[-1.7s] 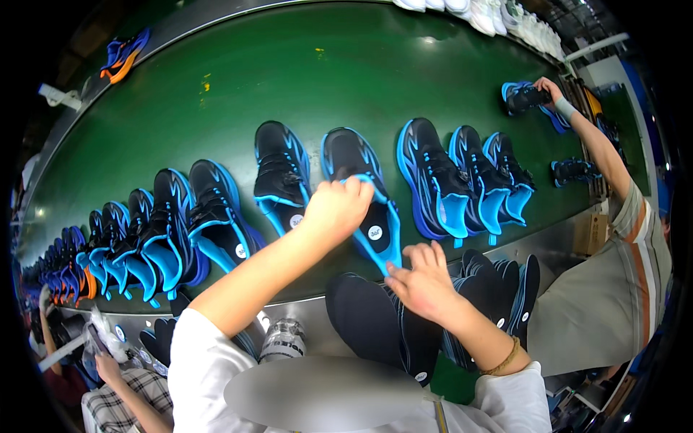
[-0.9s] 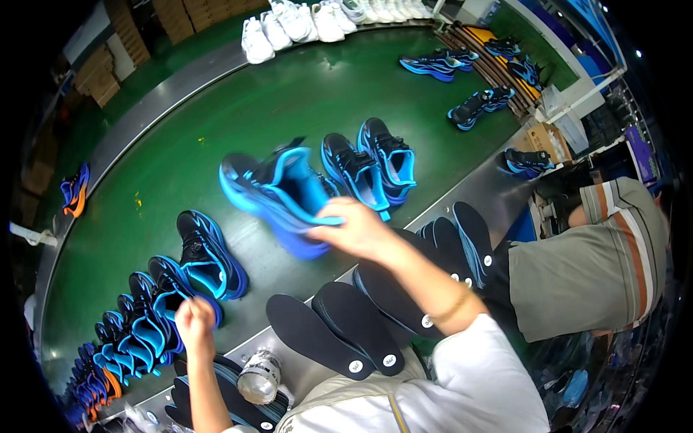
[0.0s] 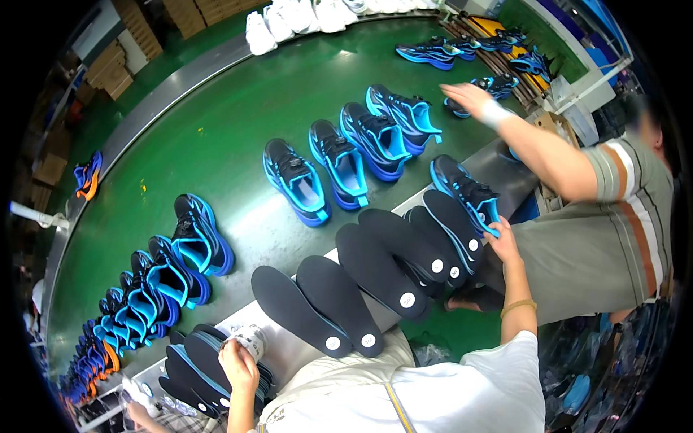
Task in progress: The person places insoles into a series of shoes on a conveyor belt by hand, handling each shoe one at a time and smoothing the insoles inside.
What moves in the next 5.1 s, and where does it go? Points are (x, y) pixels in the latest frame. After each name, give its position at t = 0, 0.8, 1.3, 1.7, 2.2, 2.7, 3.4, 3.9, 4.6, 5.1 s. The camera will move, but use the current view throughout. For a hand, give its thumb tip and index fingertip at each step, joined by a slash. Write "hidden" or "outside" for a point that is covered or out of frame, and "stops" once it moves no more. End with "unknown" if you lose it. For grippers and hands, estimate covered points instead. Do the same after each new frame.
black and blue sneaker: (466, 195) (495, 174) stops
stack of black and blue insoles: (453, 227) (453, 227) (460, 223) (461, 224) (462, 221) (520, 219) (545, 213) (480, 191) (442, 220) (427, 197)
left hand: (242, 351)/(236, 339) (168, 307)/(180, 289) unknown
right hand: (487, 235)/(490, 228) (479, 240)/(484, 223) (466, 248)/(479, 229) (465, 232)/(474, 224) (461, 231)/(477, 218) (532, 225)/(514, 211) (518, 188)/(496, 181) (498, 200)/(477, 180) (453, 217)/(444, 217) (423, 271)/(418, 258)

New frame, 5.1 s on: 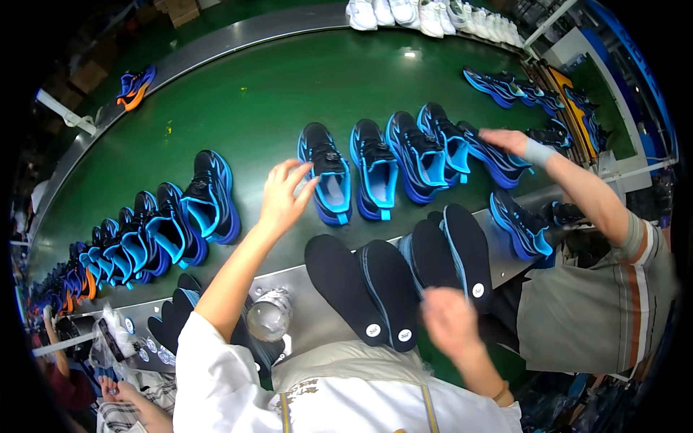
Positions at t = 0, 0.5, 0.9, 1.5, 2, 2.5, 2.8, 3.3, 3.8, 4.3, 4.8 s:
black and blue sneaker: (326, 173) (335, 171) (315, 180) (319, 178) (320, 180) (316, 183) (316, 179) (298, 177) (301, 181) (295, 175) (295, 175)
black insole with blue underside: (344, 288) (346, 277) (339, 190) (330, 181) (331, 183) (332, 194) (330, 191) (303, 181) (306, 186) (301, 182) (301, 182)
black insole with blue underside: (391, 292) (391, 292) (391, 292) (391, 292) (391, 292) (391, 292) (391, 292) (391, 292) (436, 268) (448, 205) (391, 179)
left hand: (322, 192)/(318, 169) (318, 135)/(312, 131) (305, 148)/(298, 149) (310, 153)/(305, 150) (312, 154)/(307, 151) (307, 157)/(300, 143) (322, 174)/(315, 154) (282, 158)/(278, 148) (286, 160)/(279, 153) (389, 170)/(384, 138) (368, 135)/(354, 147)
right hand: (433, 306)/(433, 293) (364, 326)/(379, 298) (364, 216)/(369, 214) (343, 205)/(348, 192) (341, 198)/(342, 199) (347, 211)/(353, 208) (350, 217)/(349, 203) (332, 223)/(328, 208) (428, 303)/(443, 277) (444, 207)/(444, 209) (386, 178)/(391, 179)

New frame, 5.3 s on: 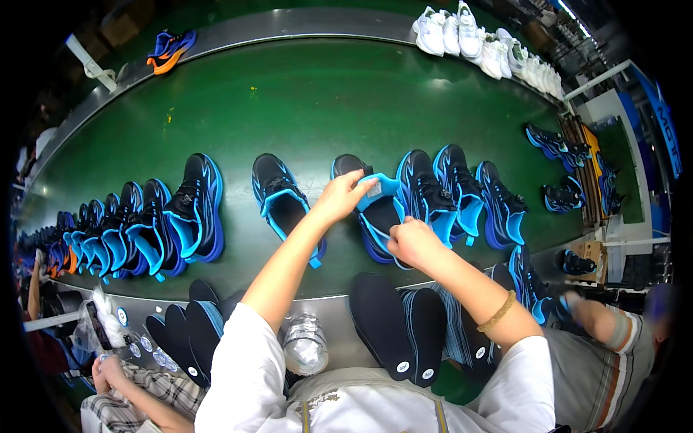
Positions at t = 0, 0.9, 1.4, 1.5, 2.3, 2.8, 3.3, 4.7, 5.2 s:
black and blue sneaker: (369, 208) (368, 209) (366, 208) (366, 212) (334, 194) stops
black and blue sneaker: (427, 197) (427, 197) (427, 197) (427, 197) (427, 197) (421, 203) (404, 199) (405, 200) (408, 203)
black insole with blue underside: (382, 219) (377, 217) (380, 224) (381, 229) (347, 206) stops
black insole with blue underside: (382, 323) (382, 323) (382, 323) (382, 323) (392, 312) (481, 256) (412, 209) (414, 208) (424, 228)
left hand: (375, 180)/(362, 189) (364, 179)/(355, 171) (370, 209)/(363, 188) (369, 218)/(363, 200) (295, 142)/(290, 148) (439, 215)/(436, 188) (423, 170)/(407, 177) (422, 176)/(411, 160) (423, 210)/(424, 200)
right hand: (389, 249)/(396, 245) (383, 235)/(385, 233) (398, 262)/(400, 255) (402, 276)/(402, 269) (403, 350)/(416, 330) (493, 296)/(502, 282) (434, 231)/(434, 229) (421, 227)/(419, 224) (438, 267)/(437, 257)

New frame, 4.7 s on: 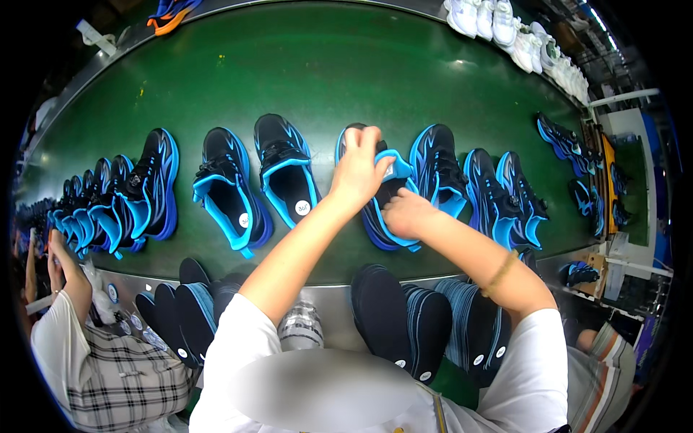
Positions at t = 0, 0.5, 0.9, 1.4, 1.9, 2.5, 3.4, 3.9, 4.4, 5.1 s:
black and blue sneaker: (527, 260) (527, 260) (527, 260) (527, 260) (527, 260) (527, 260) (568, 213) (389, 151) (400, 159) (400, 159)
black and blue sneaker: (375, 187) (376, 192) (359, 179) stops
black and blue sneaker: (437, 173) (437, 173) (437, 173) (437, 173) (437, 187) (436, 190) (440, 194) (448, 191) (459, 194) (457, 202)
black insole with blue underside: (388, 197) (390, 224) (367, 194) stops
black insole with blue underside: (430, 332) (430, 332) (430, 332) (444, 327) (483, 304) (477, 330) stops
black insole with blue underside: (379, 316) (379, 316) (379, 316) (379, 316) (379, 316) (379, 316) (379, 316) (379, 316) (379, 316) (451, 313)
left hand: (391, 160)/(378, 140) (387, 202)/(387, 190) (351, 165)/(353, 154) (383, 114)/(377, 120) (462, 175)/(445, 170) (451, 176)/(441, 156) (457, 188)/(443, 166) (453, 191)/(449, 170) (471, 171)/(454, 160) (473, 186)/(458, 169)
right hand: (389, 221)/(390, 217) (401, 273)/(402, 261) (387, 265)/(399, 232) (428, 359)/(449, 340) (486, 308)/(485, 305) (549, 340)/(553, 329) (614, 267)/(621, 250) (404, 225)/(402, 187) (432, 354)/(450, 333) (424, 353)/(443, 338)

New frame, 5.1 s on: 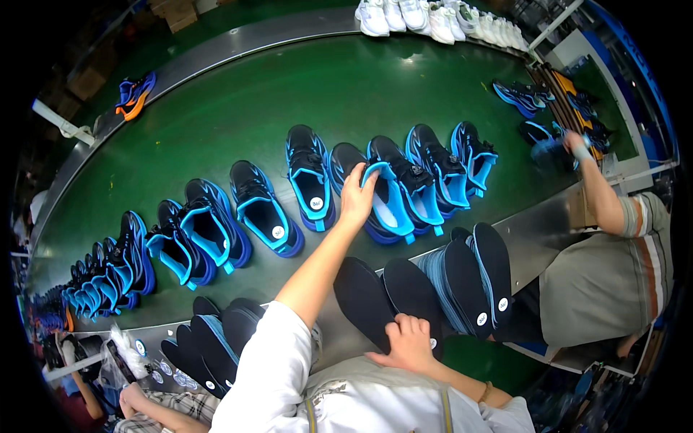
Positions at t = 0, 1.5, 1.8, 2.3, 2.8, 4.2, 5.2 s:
black insole with blue underside: (414, 298) (414, 298) (414, 298) (414, 298) (414, 298) (485, 217) (416, 179)
black insole with blue underside: (365, 303) (384, 203) (380, 198) (384, 202) (382, 204) hidden (391, 210)
left hand: (377, 174)/(363, 164) (381, 173)/(368, 169) (383, 173)/(375, 177) (377, 170)/(364, 156) (375, 184)/(378, 173) (425, 174)/(414, 159) (410, 151)/(389, 162)
right hand: (376, 349)/(393, 331) (389, 227)/(398, 217) (388, 217)/(389, 217) (388, 220)/(390, 219) (391, 238)/(395, 228) (473, 226)/(471, 229) (415, 205)/(415, 204)

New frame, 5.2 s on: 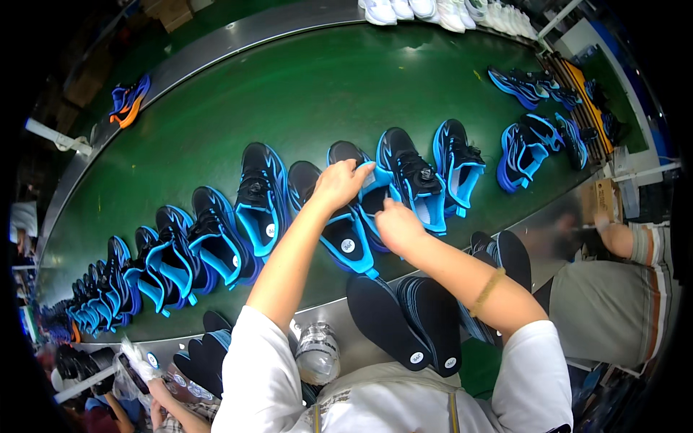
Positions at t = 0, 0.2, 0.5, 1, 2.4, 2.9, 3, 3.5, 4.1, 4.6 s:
black and blue sneaker: (364, 193) (365, 195) (366, 204) (363, 203) (381, 189) (368, 194) (365, 193) (359, 194) (364, 198) (385, 200)
black and blue sneaker: (458, 166) (458, 166) (458, 166) (458, 166) (458, 166) (458, 166) (458, 166) (458, 166) (458, 166) (473, 160)
black insole with blue underside: (376, 202) (374, 204) (377, 211) (373, 214) (398, 216) (381, 211) (380, 212) (374, 211) (374, 213) (392, 209)
left hand: (373, 165)/(351, 178) (374, 168)/(356, 178) (374, 178)/(356, 184) (371, 185)/(358, 180) (386, 176)/(368, 173) (370, 180)/(372, 165) (366, 190)/(365, 178) (350, 191)/(350, 184) (357, 189)/(348, 186) (348, 169)/(339, 180)
right hand: (384, 224)/(386, 222) (381, 211)/(382, 209) (380, 223)/(382, 219) (383, 231)/(383, 226) (365, 208)/(362, 202) (384, 247)/(390, 230) (392, 250)/(396, 238) (386, 259)/(382, 237) (421, 259)/(421, 228) (452, 215)/(453, 201)

